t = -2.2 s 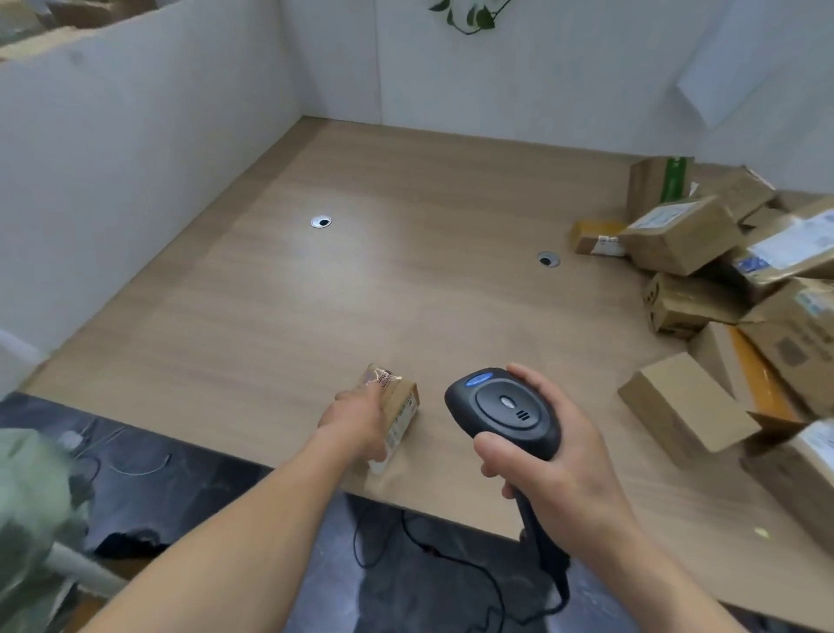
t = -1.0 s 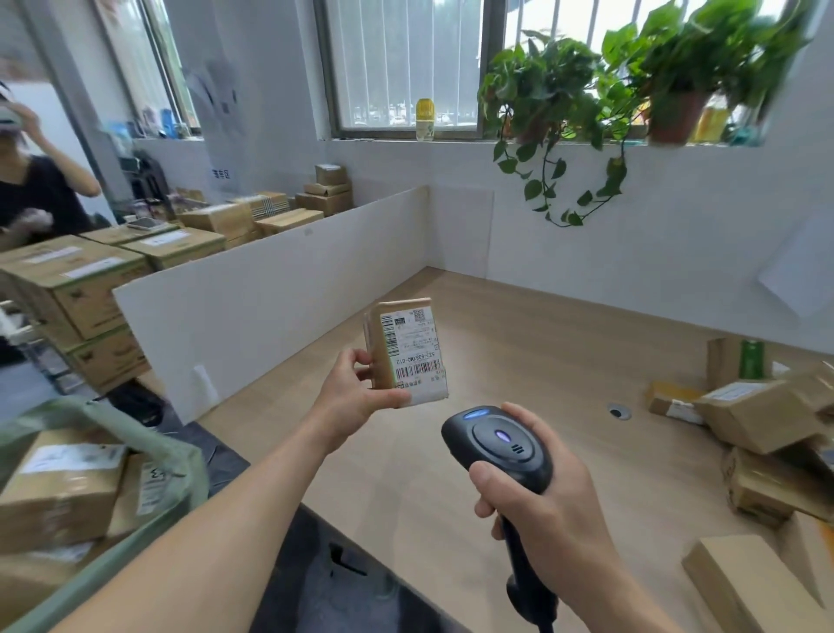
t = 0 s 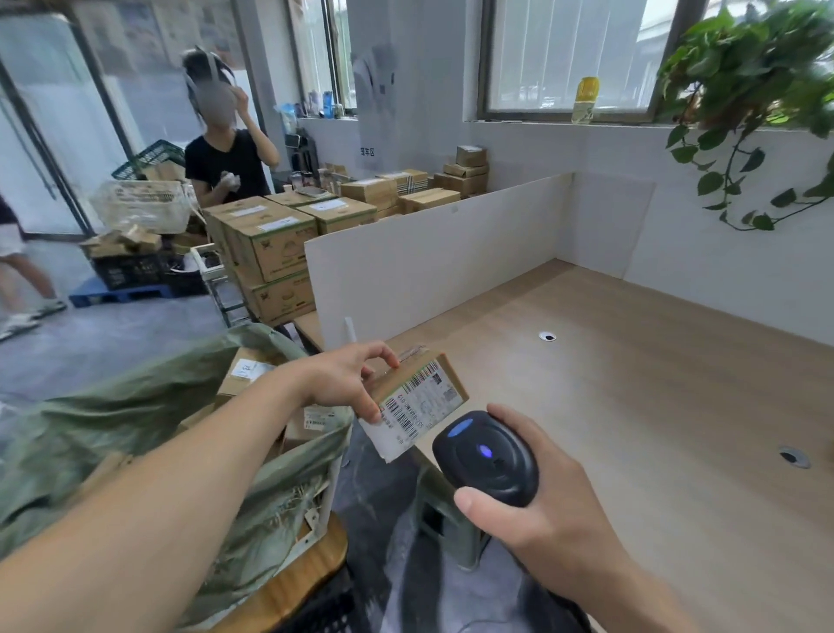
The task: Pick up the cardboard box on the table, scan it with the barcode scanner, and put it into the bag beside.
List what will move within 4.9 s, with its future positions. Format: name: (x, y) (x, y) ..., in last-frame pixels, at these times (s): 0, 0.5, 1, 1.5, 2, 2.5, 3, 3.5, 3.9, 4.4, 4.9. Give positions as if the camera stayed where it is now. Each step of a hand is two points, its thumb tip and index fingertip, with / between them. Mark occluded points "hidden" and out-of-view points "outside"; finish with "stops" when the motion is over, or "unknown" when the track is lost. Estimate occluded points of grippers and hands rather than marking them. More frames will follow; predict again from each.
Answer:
black handheld barcode scanner: (487, 459) (323, 369) (268, 371) (286, 379) (316, 388) (572, 459) outside outside outside outside outside
small cardboard box with green-edged barcode label: (414, 402) (271, 355) (245, 470) (201, 508) hidden hidden hidden hidden hidden hidden hidden
left hand: (374, 422)/(397, 370) (238, 381)/(253, 341) (209, 500)/(228, 462) (212, 553)/(237, 535) (255, 457)/(254, 450) (450, 422)/(436, 390) (816, 521)/(771, 469) outside outside outside outside
right hand: (452, 509)/(476, 421) (301, 397)/(313, 341) (255, 400)/(255, 351) (267, 401)/(286, 356) (290, 409)/(321, 360) (548, 501)/(567, 416) outside outside outside outside outside

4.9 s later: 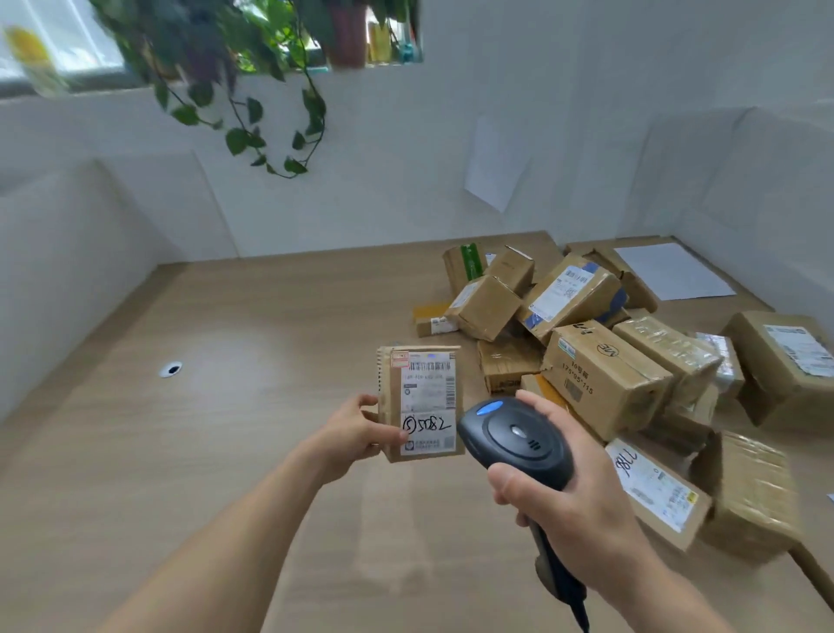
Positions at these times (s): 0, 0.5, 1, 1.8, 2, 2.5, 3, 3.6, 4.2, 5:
black handheld barcode scanner: (517, 445) (430, 582) outside outside outside hidden hidden hidden outside outside
cardboard box marked 5082: (421, 402) (282, 547) outside outside hidden hidden hidden hidden hidden hidden
left hand: (407, 446)/(390, 410) (307, 537)/(279, 463) outside/(93, 528) outside outside unknown
right hand: (490, 483)/(512, 392) outside/(417, 502) outside/(149, 632) unknown

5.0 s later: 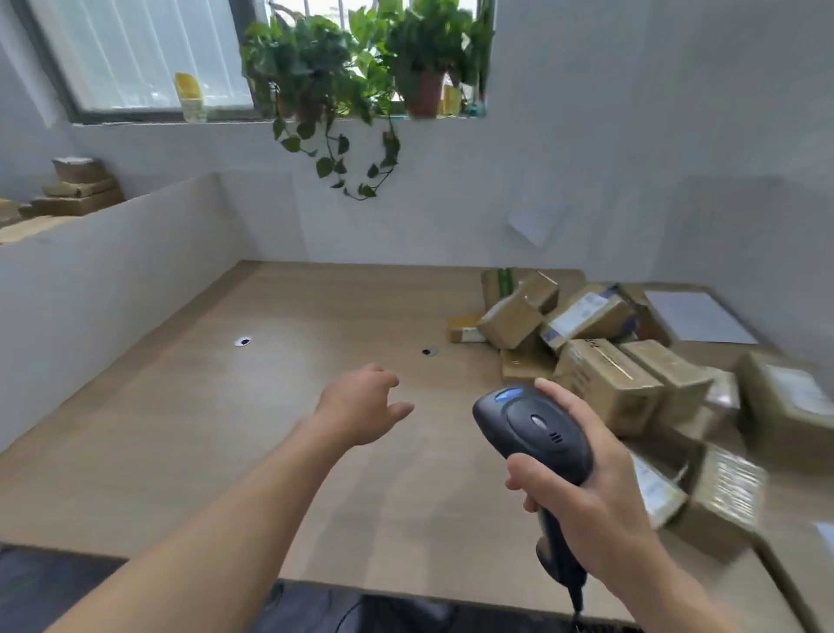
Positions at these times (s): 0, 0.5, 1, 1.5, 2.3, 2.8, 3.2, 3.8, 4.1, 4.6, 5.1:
black handheld barcode scanner: (534, 436) (758, 441) (762, 401) (685, 362) (539, 424) (403, 423) (64, 446) outside outside outside outside
printed cardboard box marked 040563: (606, 385) (606, 385) (609, 362) (567, 359) (429, 486) (324, 421) (78, 416) outside outside outside outside
left hand: (412, 398)/(395, 377) (620, 400)/(594, 368) (672, 414)/(679, 387) (589, 385)/(567, 350) (408, 509)/(409, 456) (306, 480)/(281, 405) (71, 492)/(19, 400) outside outside outside outside
right hand: (509, 472)/(532, 381) (725, 465)/(748, 403) (719, 413)/(770, 381) (649, 366)/(694, 345) (524, 446)/(531, 391) (382, 456)/(401, 389) (23, 495)/(63, 412) outside outside outside outside

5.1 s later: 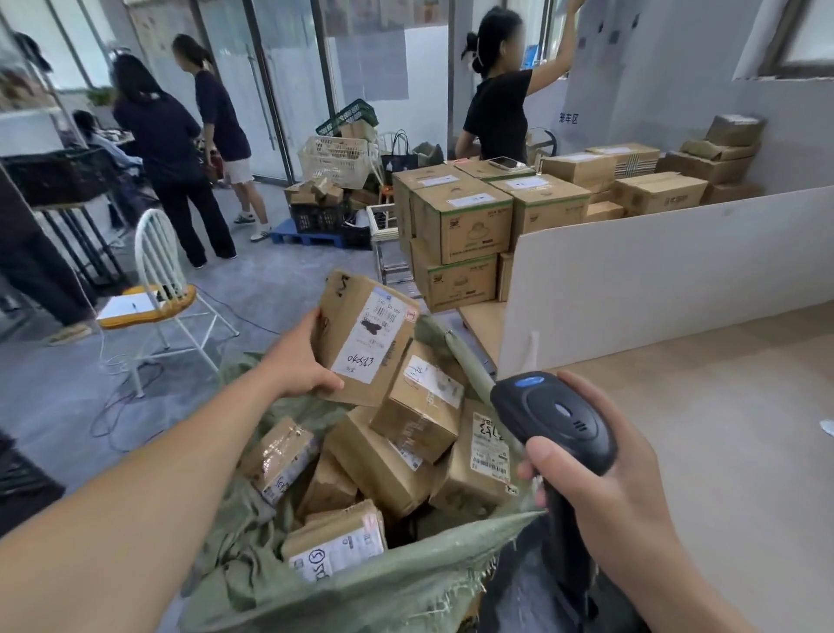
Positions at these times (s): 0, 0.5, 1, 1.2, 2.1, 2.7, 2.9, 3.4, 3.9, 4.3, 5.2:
black handheld barcode scanner: (554, 423) (408, 353) (415, 350) (412, 353) outside hidden hidden hidden hidden hidden hidden
printed cardboard box marked 040563: (364, 339) (318, 377) (333, 380) (334, 382) stops
left hand: (347, 390)/(324, 307) (284, 400)/(301, 344) (305, 387)/(311, 368) (303, 380)/(313, 363) (530, 433)/(507, 380) unknown
right hand: (527, 459)/(547, 375) (385, 373)/(415, 327) (389, 366)/(425, 330) (386, 367)/(423, 335) outside unknown

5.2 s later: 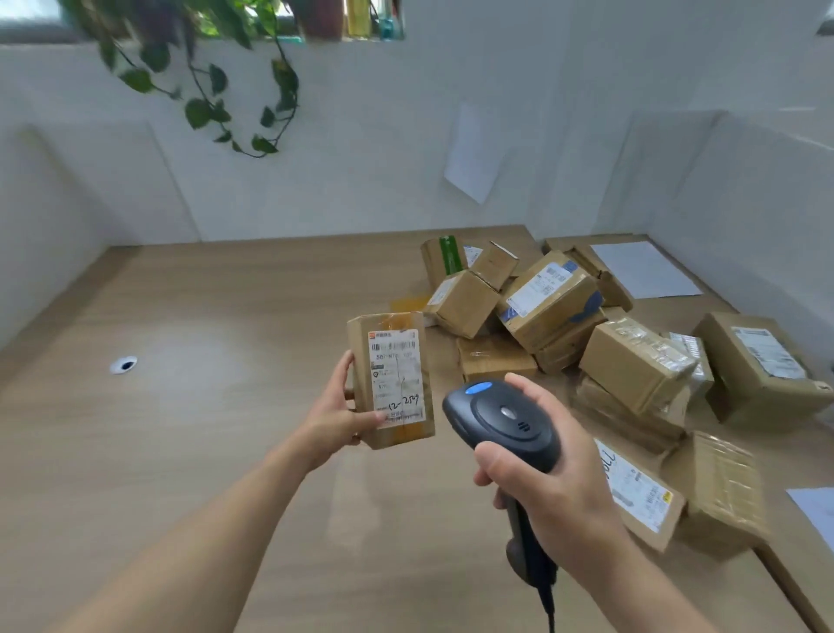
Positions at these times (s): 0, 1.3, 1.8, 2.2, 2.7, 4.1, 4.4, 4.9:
left hand: (388, 420)/(358, 349) outside unknown

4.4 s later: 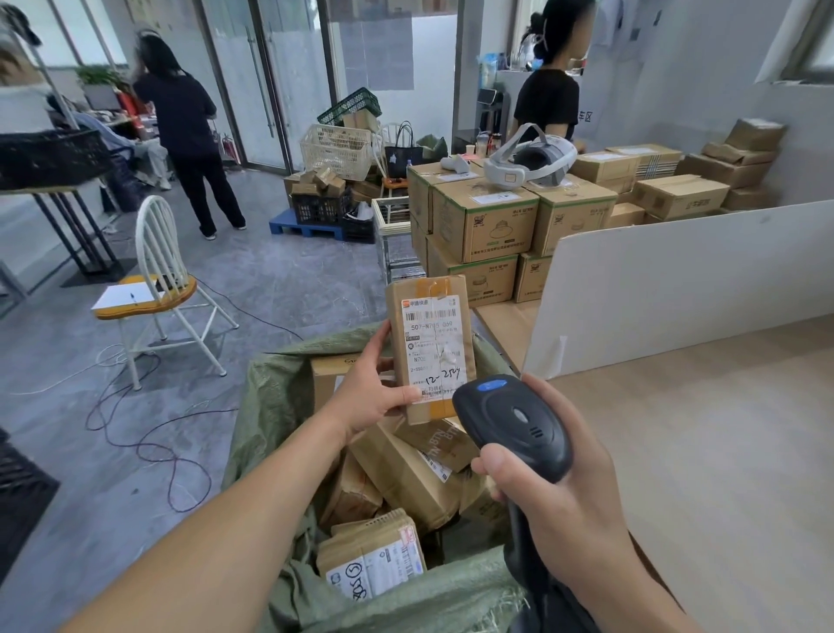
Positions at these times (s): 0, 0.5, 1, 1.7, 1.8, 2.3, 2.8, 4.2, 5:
black handheld barcode scanner: (513, 427) (473, 430) (454, 442) (448, 423) (450, 423) (456, 417) (445, 430) (748, 570) hidden
cardboard box with orange tape: (431, 348) (400, 346) (376, 334) (378, 340) (380, 339) (375, 355) (329, 456) (298, 471) hidden
left hand: (423, 395)/(393, 319) (397, 393)/(365, 322) (377, 382)/(348, 315) (380, 390)/(351, 319) (379, 389)/(352, 318) (367, 400)/(344, 329) (306, 496)/(320, 417) (466, 441)/(453, 431) outside
right hand: (479, 467)/(517, 374) (439, 475)/(475, 378) (420, 487)/(455, 393) (412, 480)/(445, 374) (415, 479)/(448, 375) (423, 460)/(453, 366) (422, 464)/(443, 388) outside/(722, 486) unknown

